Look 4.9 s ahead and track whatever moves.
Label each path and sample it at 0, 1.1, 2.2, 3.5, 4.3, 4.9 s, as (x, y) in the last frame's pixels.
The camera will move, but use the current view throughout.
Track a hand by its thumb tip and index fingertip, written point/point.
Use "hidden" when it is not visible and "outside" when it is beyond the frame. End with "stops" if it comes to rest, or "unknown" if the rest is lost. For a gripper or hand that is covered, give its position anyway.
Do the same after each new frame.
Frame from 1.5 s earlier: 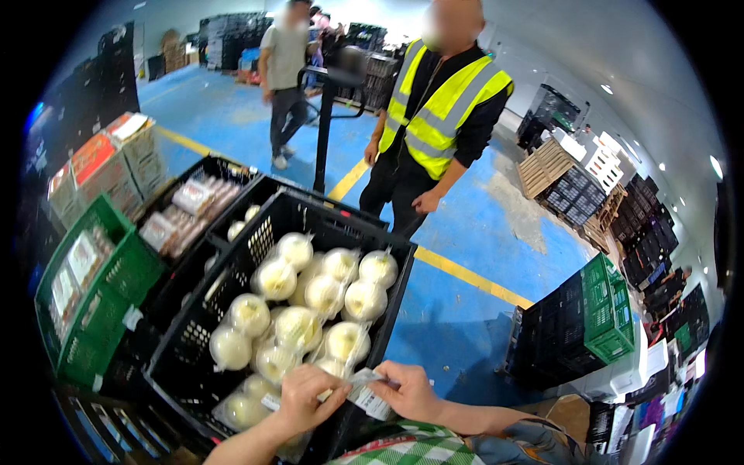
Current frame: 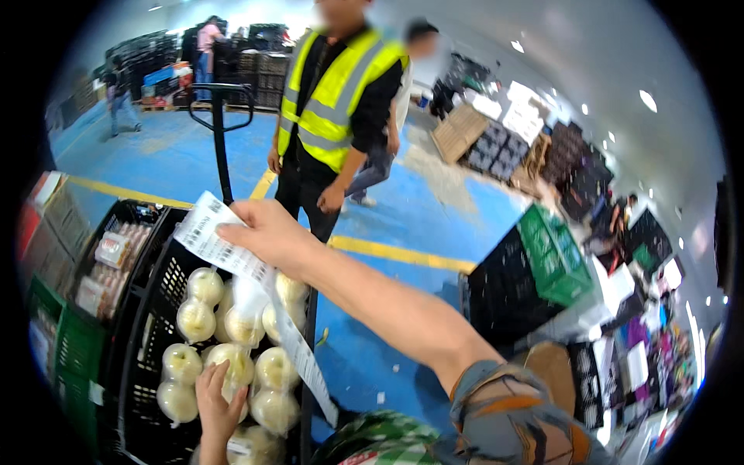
strip of white printed labels: (238, 258) (326, 381) (412, 313) (370, 321) (379, 316) (352, 316)
left hand: (245, 393)/(226, 367) (278, 424)/(266, 393) (212, 388)/(195, 365) (187, 387)/(169, 363) (135, 371)/(121, 359) (174, 394)/(138, 366)
right hand: (249, 267)/(252, 263) (328, 372)/(322, 363) (424, 264)/(417, 257) (372, 291)/(367, 285) (381, 289)/(373, 278) (343, 295)/(338, 288)

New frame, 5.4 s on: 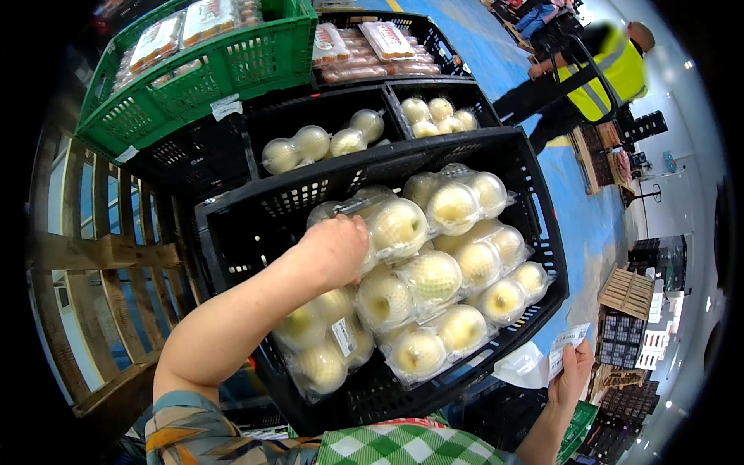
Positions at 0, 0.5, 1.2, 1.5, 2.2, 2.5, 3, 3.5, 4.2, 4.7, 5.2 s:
strip of white printed labels: (551, 360) (550, 363) (552, 382) (552, 392) (580, 311) (536, 279) (515, 285) (533, 267) (517, 272) (509, 275) (505, 279)
left hand: (353, 279)/(351, 224) (396, 282)/(404, 226) (397, 320)/(414, 320) (412, 349)/(444, 351) (532, 311)/(527, 304) (537, 269)/(526, 263) (501, 261)/(499, 263) (472, 217)/(502, 208) (466, 226)/(473, 214) (464, 233)/(479, 211) (465, 236)/(478, 216)
right hand: (568, 345)/(568, 331) (569, 351)/(568, 336) (574, 370)/(574, 352) (575, 382)/(575, 366) (590, 302)/(587, 300) (535, 264)/(533, 266) (518, 275)/(506, 273) (540, 255)/(526, 257) (506, 237)/(500, 245) (496, 235)/(491, 245) (488, 232)/(483, 241)

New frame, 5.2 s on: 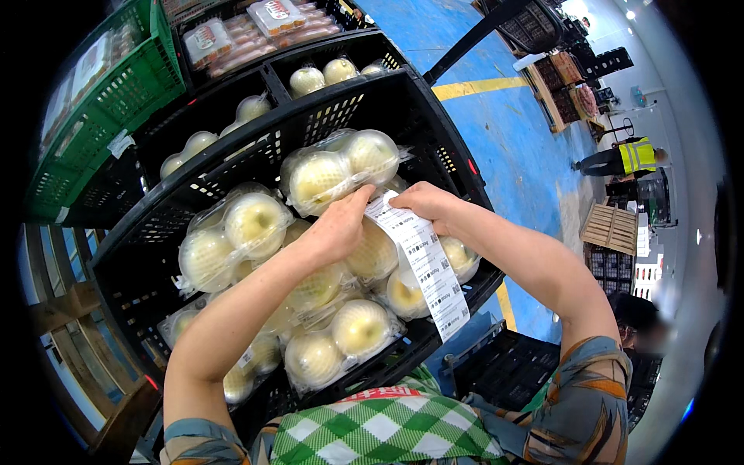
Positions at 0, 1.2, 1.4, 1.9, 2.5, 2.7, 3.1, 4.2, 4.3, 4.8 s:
strip of white printed labels: (423, 256) (463, 281) (477, 325) (452, 354) (443, 351) (444, 353) (452, 359) stops
left hand: (351, 216)/(370, 188) (359, 220)/(374, 195) (420, 259)/(419, 228) (452, 354)/(444, 349) (439, 353)/(435, 348) (441, 357)/(437, 350) (442, 352)/(442, 340) (439, 351)/(438, 338) stops
right hand: (390, 204)/(389, 214) (461, 249)/(451, 263) (498, 324)/(488, 330) (458, 369)/(461, 362) (473, 360)/(477, 333) (455, 353)/(455, 340) (455, 344)/(466, 348) (459, 347)/(459, 353) (458, 347)/(460, 353) (462, 350)/(462, 358)

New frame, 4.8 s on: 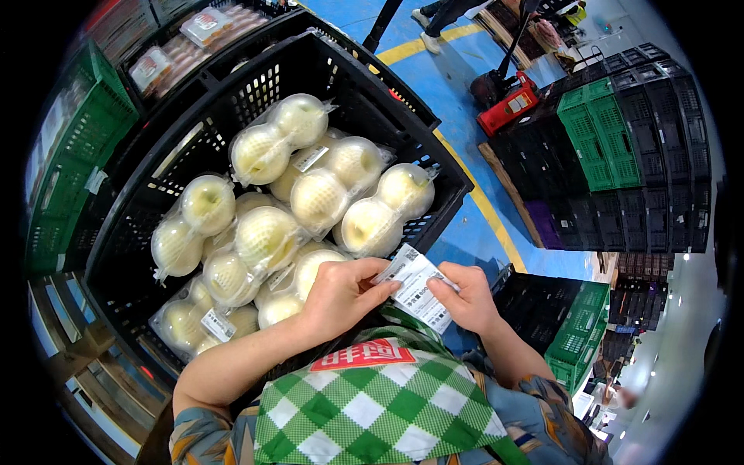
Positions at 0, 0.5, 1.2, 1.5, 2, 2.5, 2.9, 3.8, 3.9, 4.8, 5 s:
strip of white printed labels: (418, 287) (447, 260) (451, 207) (460, 217) (414, 202) (415, 188) (404, 191) (417, 180) (413, 189) (418, 209) (415, 209)
clear plastic pack of pears: (336, 181) (338, 175) (327, 167) (328, 167) (322, 148) (318, 150) (321, 149) (341, 170) stops
left hand: (398, 288)/(394, 271) (335, 217)/(371, 181) (336, 212)/(334, 215) (337, 216)/(333, 219) (333, 183)/(333, 186) (330, 201)/(325, 191) (317, 203)/(318, 188) (343, 208)/(352, 172) (342, 205)/(352, 166) (361, 214)/(364, 181) (361, 219)/(368, 184)
right hand: (431, 282)/(437, 292) (463, 254)/(464, 268) (461, 194)/(456, 208) (468, 204)/(461, 211) (413, 188)/(413, 200) (398, 175)/(400, 184) (397, 177)/(400, 187) (407, 165)/(406, 178) (400, 174)/(403, 186) (384, 183)/(390, 188) (379, 184)/(387, 189)

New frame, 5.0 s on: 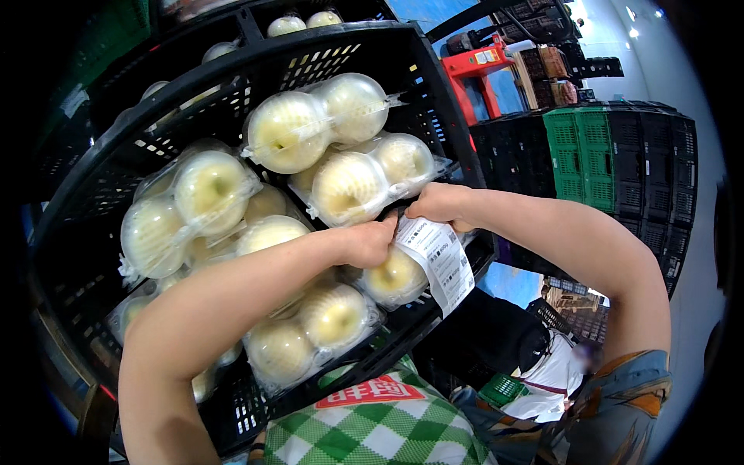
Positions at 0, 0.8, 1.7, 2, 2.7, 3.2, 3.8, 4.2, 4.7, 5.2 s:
strip of white printed labels: (437, 256) (459, 353) (438, 341) (425, 348) (420, 354) (411, 356) (411, 348) (413, 350) (401, 385) (401, 377)
left hand: (381, 251)/(393, 210) (380, 257)/(401, 222) (88, 353)/(75, 320) (155, 344)/(134, 309) (168, 337)/(144, 312) (171, 235)/(146, 172) (198, 273)/(165, 213) (181, 262)/(158, 196) (403, 399)/(388, 386) (398, 390)/(393, 379)
right hand: (409, 218)/(412, 223) (470, 349)/(460, 354) (454, 338)/(444, 337) (443, 347)/(433, 345) (439, 355)/(430, 356) (428, 358)/(425, 364) (427, 348)/(417, 347) (430, 354)/(432, 359) (410, 387)/(420, 380) (411, 385)/(412, 369)

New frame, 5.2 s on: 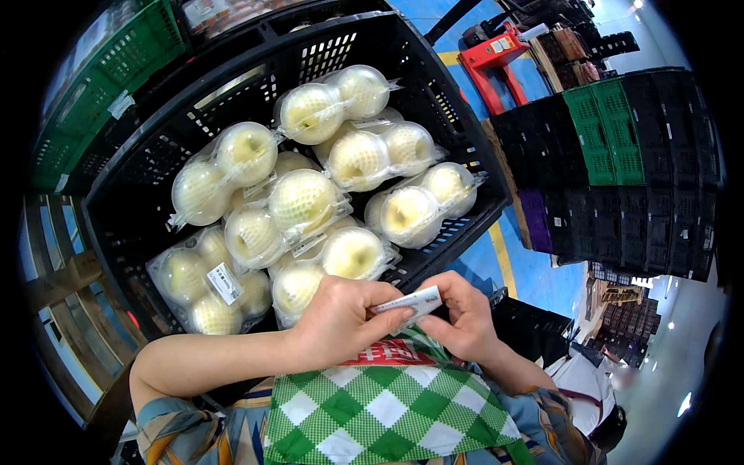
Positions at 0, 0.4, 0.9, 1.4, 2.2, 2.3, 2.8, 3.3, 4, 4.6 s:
strip of white printed labels: (409, 307) (441, 296) (456, 249) (458, 250) (443, 244) (448, 242) (470, 226) (472, 215) (464, 254) (450, 258)
black plastic crate of packaged pears: (293, 195) (293, 195) (293, 195) (293, 195) (293, 195) (293, 195) (274, 194) (284, 190) (296, 195) (293, 210)
left hand: (405, 318)/(401, 310) (393, 264)/(387, 219) (402, 272)/(396, 201) (421, 239)/(402, 194) (401, 250)/(396, 195) (366, 277)/(367, 208) (194, 356)/(137, 337) (196, 357)/(151, 334) (219, 371)/(159, 323) (224, 372)/(164, 319)
right hand: (420, 317)/(421, 300) (452, 288)/(447, 284) (461, 241)/(453, 222) (466, 242)/(457, 225) (452, 238)/(447, 228) (456, 234)/(450, 224) (483, 217)/(475, 204) (484, 204)/(472, 189) (481, 240)/(466, 226) (462, 247)/(454, 234)

